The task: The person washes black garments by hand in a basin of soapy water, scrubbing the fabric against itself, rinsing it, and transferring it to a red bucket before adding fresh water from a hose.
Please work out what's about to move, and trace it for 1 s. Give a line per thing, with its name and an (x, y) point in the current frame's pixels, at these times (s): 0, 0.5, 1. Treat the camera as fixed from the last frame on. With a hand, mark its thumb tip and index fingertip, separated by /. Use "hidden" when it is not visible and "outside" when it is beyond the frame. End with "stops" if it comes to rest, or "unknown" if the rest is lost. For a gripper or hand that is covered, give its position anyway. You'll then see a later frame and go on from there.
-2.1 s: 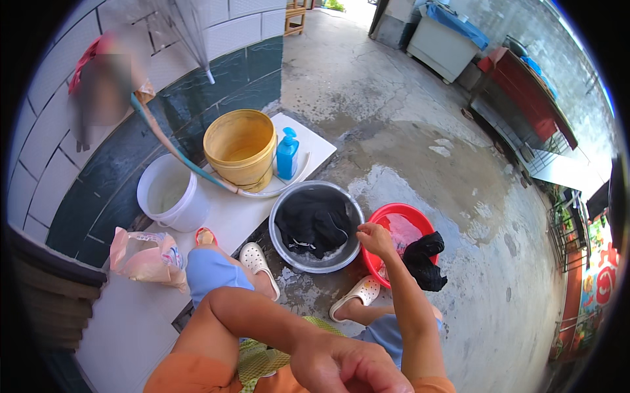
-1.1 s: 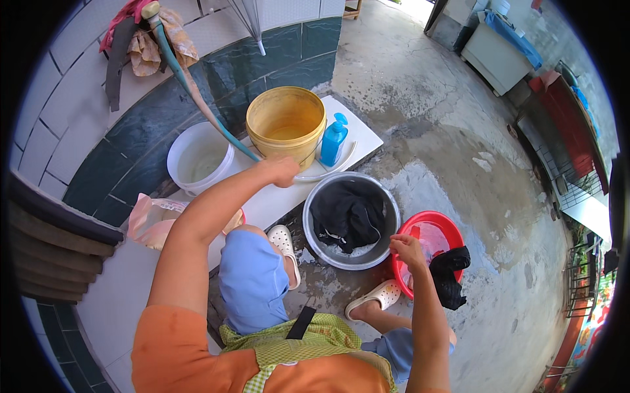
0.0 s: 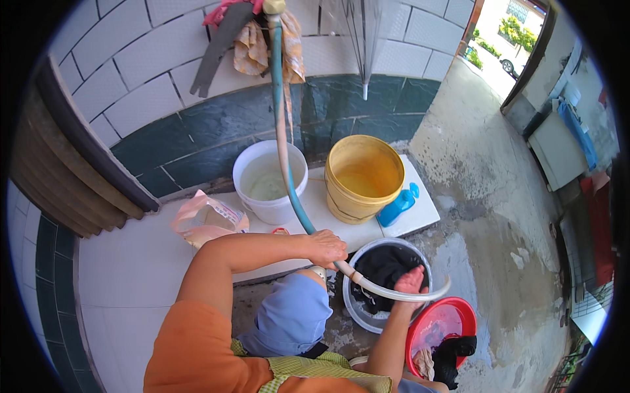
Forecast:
teal and white water hose: (309, 228) (289, 220) (297, 223)
left hand: (329, 268)/(331, 256) (275, 13)/(275, 0) (279, 6)/outside
right hand: (427, 288)/(418, 271) (400, 296)/(384, 294) (389, 305)/(374, 302)

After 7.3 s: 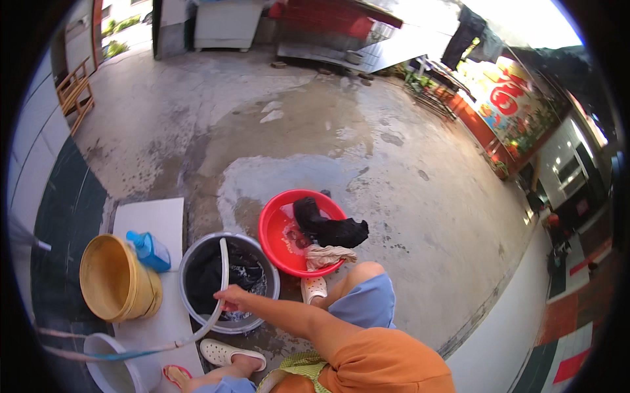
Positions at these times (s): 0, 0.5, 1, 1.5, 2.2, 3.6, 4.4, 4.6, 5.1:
black garment with white drawstring: (219, 277) (219, 277) (219, 277) (219, 277) (219, 277) (221, 281) (233, 288) (236, 283) (231, 285)
teal and white water hose: (148, 351) (130, 321) stops
right hand: (213, 295)/(216, 298) (217, 257)/(219, 258) (246, 271)/(248, 271) (277, 291)/(279, 292) (260, 292)/(263, 293) (233, 288)/(217, 280) (235, 287)/(236, 270) (236, 260)/(239, 259) (237, 270)/(237, 267)

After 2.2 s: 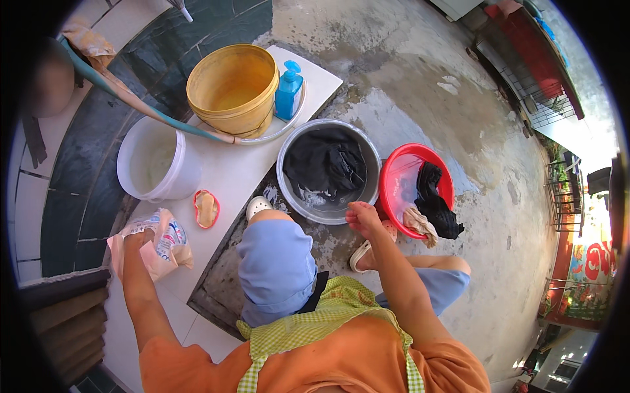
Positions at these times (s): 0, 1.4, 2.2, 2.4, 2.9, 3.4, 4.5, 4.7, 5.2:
black garment with white drawstring: (325, 165) (323, 168) (320, 182) (327, 180) (325, 178) (315, 189) (326, 184) (323, 179) (317, 180)
left hand: (146, 219)/(146, 224) (312, 191)/(307, 194) (313, 179)/(309, 180) (321, 179)/(321, 183) (328, 162)/(331, 158) (322, 179)/(320, 178) (318, 157)/(312, 157) (307, 165)/(299, 161) (293, 181)/(286, 174)
right hand: (350, 202)/(350, 205) (335, 179)/(327, 162) (324, 182)/(334, 171) (344, 163)/(345, 165) (340, 171)/(341, 169) (324, 176)/(329, 166) (334, 157)/(333, 155) (340, 171)/(336, 156) (347, 181)/(348, 173)

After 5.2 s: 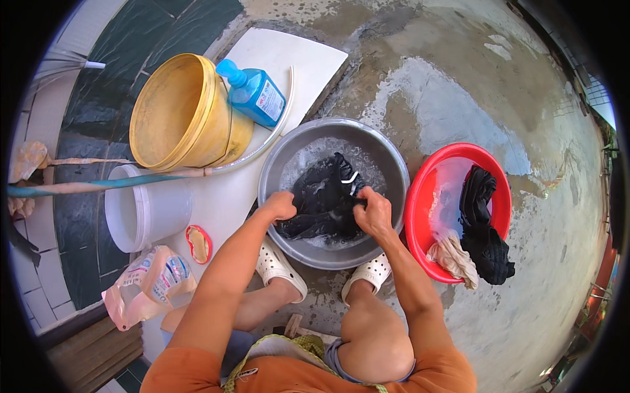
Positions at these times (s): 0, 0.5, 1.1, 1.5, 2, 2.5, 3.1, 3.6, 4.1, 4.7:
black garment with white drawstring: (324, 201) (333, 208) (353, 203) (340, 198) (342, 194) (344, 202) (339, 205) (333, 202) (332, 199) (340, 217)
left hand: (295, 202)/(288, 192) (329, 179)/(313, 159) (325, 168)/(342, 171) (317, 167)/(309, 163) (301, 155)/(320, 157) (327, 175)/(330, 176) (332, 168)/(328, 159) (331, 214)/(331, 207) (316, 156)/(313, 161) (331, 190)/(329, 185)
right hand: (363, 203)/(366, 191) (329, 192)/(333, 164) (302, 217)/(304, 205) (347, 168)/(355, 159) (310, 214)/(308, 202) (345, 166)/(352, 166) (349, 183)/(349, 173) (347, 215)/(343, 203) (344, 168)/(349, 170) (348, 193)/(343, 182)

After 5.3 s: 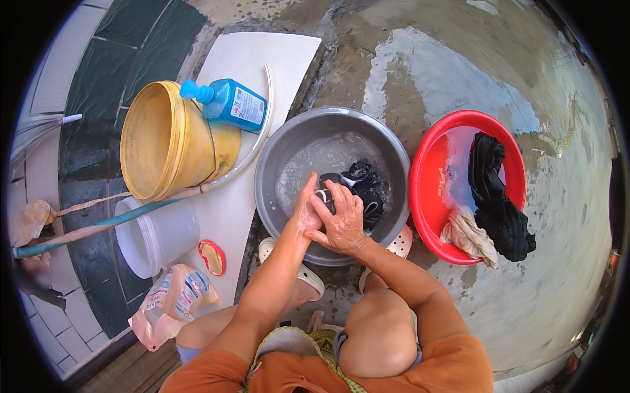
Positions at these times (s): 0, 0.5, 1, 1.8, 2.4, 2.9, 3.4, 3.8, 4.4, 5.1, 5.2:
black garment with white drawstring: (349, 194) (340, 206) (333, 199) (342, 206) (338, 202) (329, 201) (321, 204) (317, 201) (334, 194) (342, 200) (332, 196)
left hand: (310, 168)/(328, 178) (315, 186)/(332, 188) (311, 170)/(306, 161) (316, 186)/(336, 185) (332, 189)/(317, 161) (319, 192)/(320, 183) (304, 192)/(286, 187) (323, 216)/(321, 192) (306, 152)/(326, 163) (313, 186)/(318, 193) (307, 188)/(301, 190)
right hand: (307, 231)/(314, 196) (326, 155)/(330, 160) (338, 155)/(340, 150) (311, 173)/(319, 173) (337, 162)/(339, 151) (310, 154)/(323, 144) (333, 183)/(331, 176) (334, 213)/(342, 186) (339, 164)/(338, 161) (330, 154)/(338, 160) (343, 160)/(351, 156)

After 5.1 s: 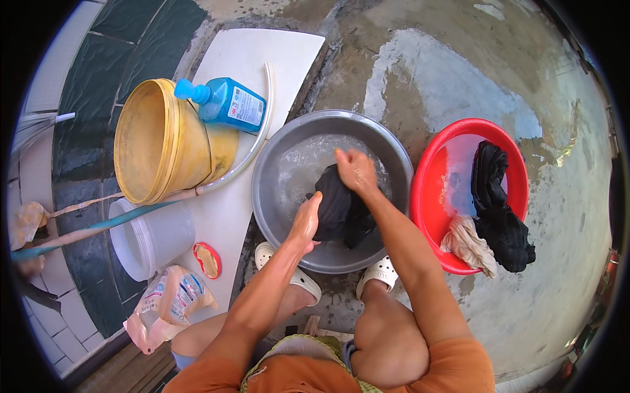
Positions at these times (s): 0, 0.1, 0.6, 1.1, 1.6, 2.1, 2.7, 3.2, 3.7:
black garment with white drawstring: (341, 205) (330, 201) (337, 209) (342, 211) (339, 200) (341, 211) (329, 210) (344, 216) (326, 199)
left hand: (312, 191)/(316, 197) (305, 192)/(298, 193) (317, 167)/(311, 164) (337, 227)/(336, 218) (324, 159)/(320, 162) (342, 213)/(345, 195) (299, 169)/(329, 173) (326, 196)/(334, 202) (306, 188)/(289, 176)
right hand: (330, 157)/(337, 164) (343, 164)/(351, 160) (346, 163)/(348, 162) (348, 228)/(347, 215) (338, 165)/(345, 169) (353, 205)/(354, 198) (338, 207)/(329, 189) (317, 220)/(327, 209) (349, 157)/(355, 145)

